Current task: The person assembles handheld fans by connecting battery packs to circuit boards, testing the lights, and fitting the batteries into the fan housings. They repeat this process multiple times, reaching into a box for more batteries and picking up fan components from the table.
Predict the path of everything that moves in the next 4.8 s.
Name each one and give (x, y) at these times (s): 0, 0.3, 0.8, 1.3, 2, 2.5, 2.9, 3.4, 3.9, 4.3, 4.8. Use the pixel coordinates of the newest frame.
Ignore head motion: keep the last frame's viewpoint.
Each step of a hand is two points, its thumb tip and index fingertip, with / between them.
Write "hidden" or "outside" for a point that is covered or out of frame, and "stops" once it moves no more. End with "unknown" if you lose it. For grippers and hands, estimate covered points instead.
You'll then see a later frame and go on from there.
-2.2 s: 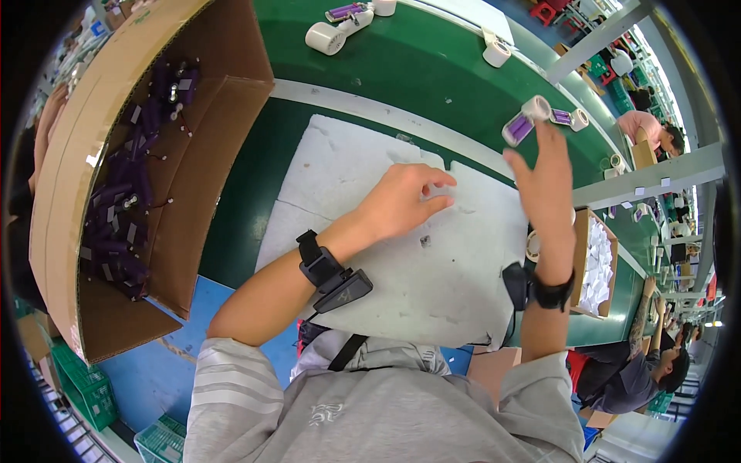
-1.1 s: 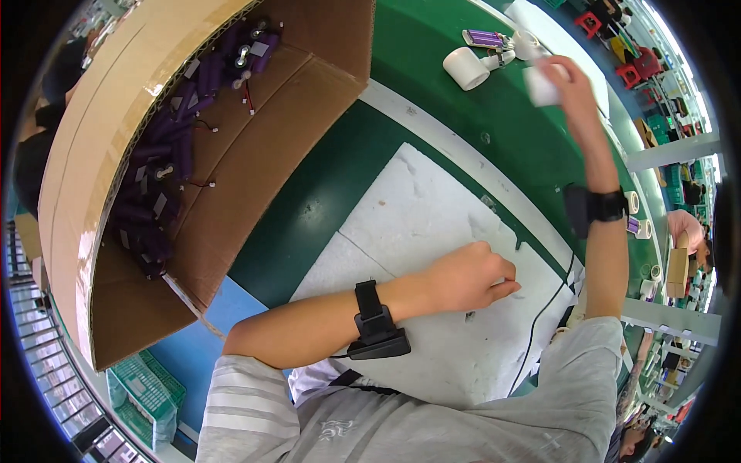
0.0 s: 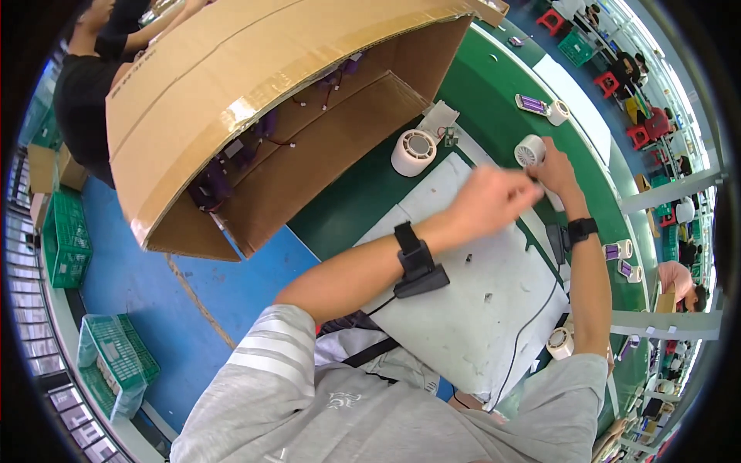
cream handheld fan housing: (536, 161) (549, 190) (537, 289) (525, 303) (514, 294) (515, 295) (516, 297) (516, 295) (515, 296) (518, 291) (519, 288)
purple battery pack: hidden hidden hidden (540, 228) (521, 319) (512, 328) (516, 327) (512, 328) (509, 328) (505, 335) (521, 334)
left hand: (534, 196)/(525, 199) (380, 68)/(361, 60) (332, 69)/(319, 62) (541, 227)/(547, 216) (493, 314)/(505, 291) (494, 308)/(500, 302) (494, 308)/(503, 303) (500, 312)/(509, 305) (490, 294)/(508, 301) (494, 314)/(515, 314) (494, 313)/(528, 304)
right hand: (532, 175)/(542, 135) (551, 215)/(561, 177) (510, 327)/(513, 299) (537, 301)/(568, 287) (509, 308)/(519, 298) (499, 313)/(508, 304) (502, 314)/(512, 312) (499, 318)/(507, 311) (499, 317)/(506, 313) (494, 323)/(502, 314) (504, 319)/(514, 309)

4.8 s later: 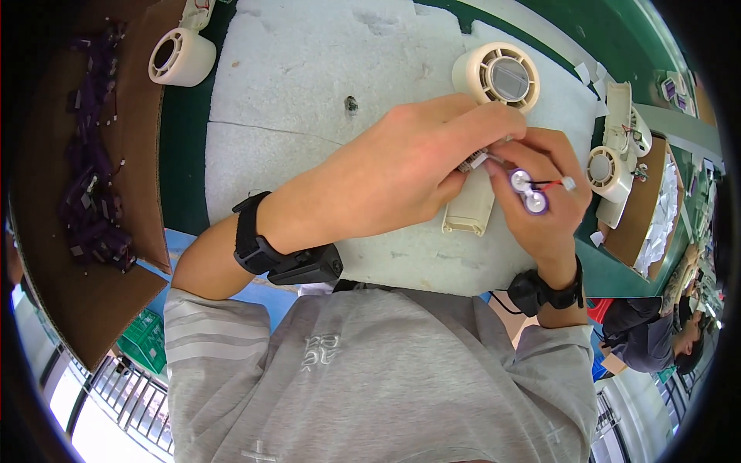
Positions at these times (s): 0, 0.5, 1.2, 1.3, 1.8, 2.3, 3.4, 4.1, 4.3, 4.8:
cream handheld fan housing: (490, 109) (487, 118) (488, 124) (488, 124) (488, 119) (489, 126) (480, 110) stops
purple battery pack: (528, 192) (533, 184) (531, 171) (530, 173) (528, 171) (546, 178) (530, 187) (527, 189) (519, 199) (515, 193)
left hand: (462, 171)/(513, 140) (452, 167)/(497, 128) (458, 163)/(471, 135) (459, 161)/(468, 133) (462, 149)/(486, 138) (462, 160)/(498, 148) (483, 144)/(486, 124) (460, 144)/(483, 123) (455, 146)/(483, 126) (458, 148)/(491, 125)
right hand: (491, 168)/(495, 152) (494, 165)/(504, 146) (496, 153)/(507, 132) (498, 153)/(509, 132) (497, 154)/(506, 133) (539, 133)/(531, 133) (492, 160)/(495, 151) (489, 159)/(492, 152) (486, 164)/(487, 155) (482, 160)/(483, 149)

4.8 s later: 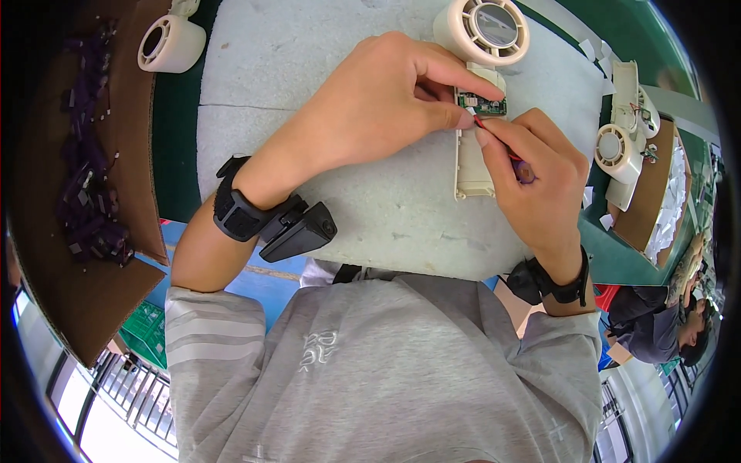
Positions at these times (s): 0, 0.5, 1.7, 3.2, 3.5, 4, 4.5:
purple battery pack: (522, 170) (520, 172) (520, 170) (529, 145) (521, 145) (515, 147) (507, 144)
right hand: (486, 135)/(487, 123) (486, 135)/(487, 122) (484, 132)/(485, 122) (488, 130)/(503, 78) (496, 151)/(520, 96) (531, 170)/(535, 165) (523, 188)/(525, 179)

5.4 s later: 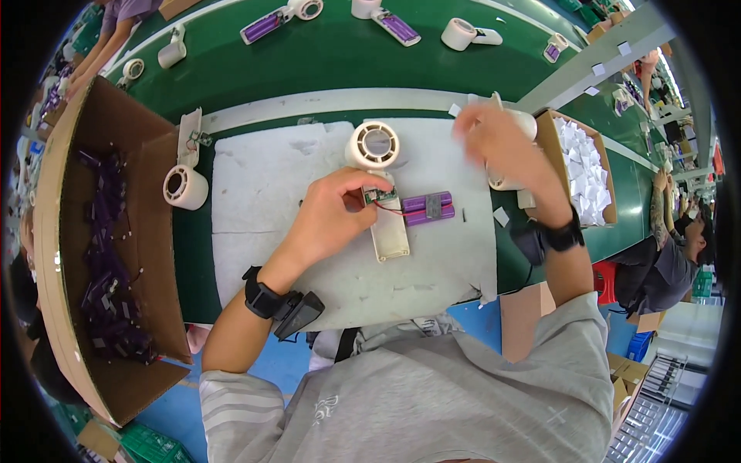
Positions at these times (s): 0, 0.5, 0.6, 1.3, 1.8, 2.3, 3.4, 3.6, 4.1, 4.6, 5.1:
cream handheld fan housing: (381, 182) (385, 174) (385, 175) (378, 186) (382, 182) (385, 180) (397, 172) (403, 171) (409, 163) (410, 165) (404, 167)
purple battery pack: (428, 208) (428, 209) (427, 212) (432, 247) (400, 258) (396, 246) (410, 234) (415, 234) (424, 223) (428, 230) (422, 221)
left hand: (369, 210)/(386, 189) (367, 205)/(384, 182) (367, 203)/(383, 180) (375, 211)/(384, 186) (374, 205)/(385, 187) (361, 204)/(388, 181) (374, 199)/(390, 183) (376, 195)/(389, 183) (375, 197)/(390, 184) (376, 201)/(390, 184) (381, 214)/(393, 177)
right hand: (461, 131)/(465, 128) (424, 225)/(402, 189) (422, 226)/(399, 189) (454, 272)/(390, 215) (412, 270)/(379, 228) (406, 269)/(382, 229) (408, 252)/(403, 227) (408, 252)/(407, 229) (406, 247)/(412, 225) (410, 247)/(412, 231) (403, 244)/(398, 199)

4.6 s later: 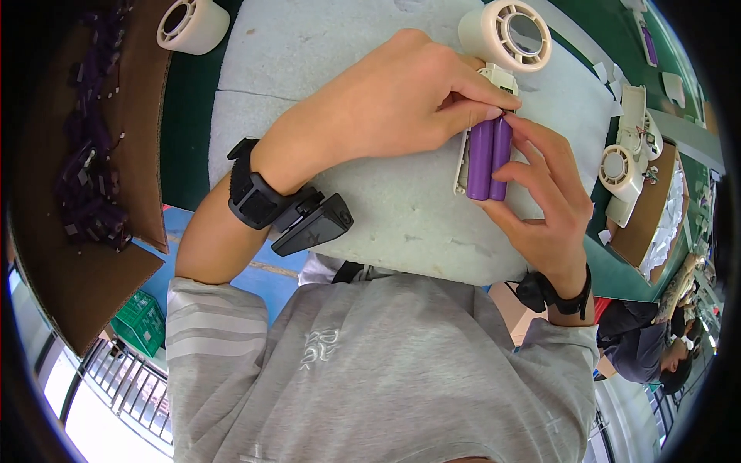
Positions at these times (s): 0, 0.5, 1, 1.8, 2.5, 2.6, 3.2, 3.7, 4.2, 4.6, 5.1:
purple battery pack: (489, 159) (483, 144) (464, 137) hidden hidden hidden hidden hidden hidden hidden hidden
cream handheld fan housing: hidden hidden hidden hidden hidden hidden (509, 115) (523, 132) (504, 118) (512, 113) (522, 113)
purple battery pack: hidden hidden hidden hidden hidden hidden hidden hidden (558, 122) (553, 139) (545, 186)
left hand: (480, 114)/(506, 103) (485, 138)/(520, 98) (471, 141)/(498, 99) (491, 78)/(504, 58) outside outside (138, 51)/(128, 62) unknown
right hand: (487, 189)/(506, 175) (482, 182)/(511, 128) (470, 194)/(492, 120) unknown

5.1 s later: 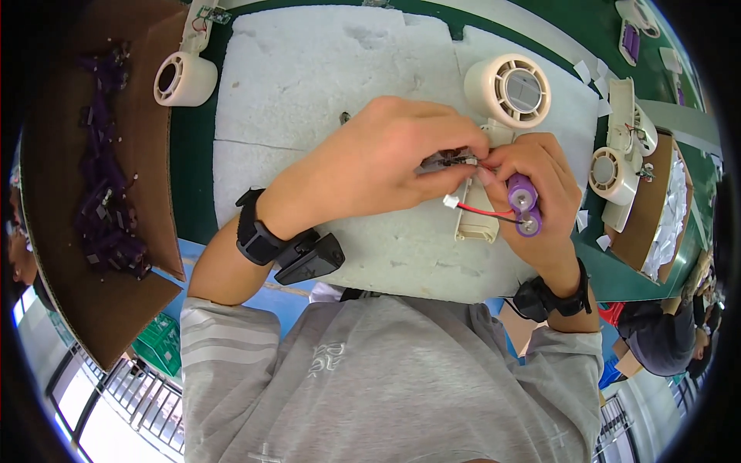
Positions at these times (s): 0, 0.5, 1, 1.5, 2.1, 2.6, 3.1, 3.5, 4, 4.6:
purple battery pack: (524, 205) (513, 202) (508, 203) (561, 179) (531, 185) (530, 193) (528, 193) (527, 198) (536, 188) (530, 175)
left hand: (456, 173)/(477, 154) (442, 163)/(475, 152) (459, 179)/(482, 167) (465, 177)/(471, 155) (471, 162)/(466, 151) (450, 170)/(475, 133) (454, 164)/(474, 123) (455, 167)/(470, 124) (455, 161)/(495, 138) (454, 156)/(491, 133)
right hand: (483, 177)/(500, 172) (481, 174)/(496, 171) (488, 173)/(496, 171) (520, 166)/(531, 150) (487, 168)/(491, 155) (485, 177)/(487, 164) (484, 173)/(487, 162) (486, 173)/(489, 164) (491, 168)/(500, 145) (494, 162)/(511, 127)

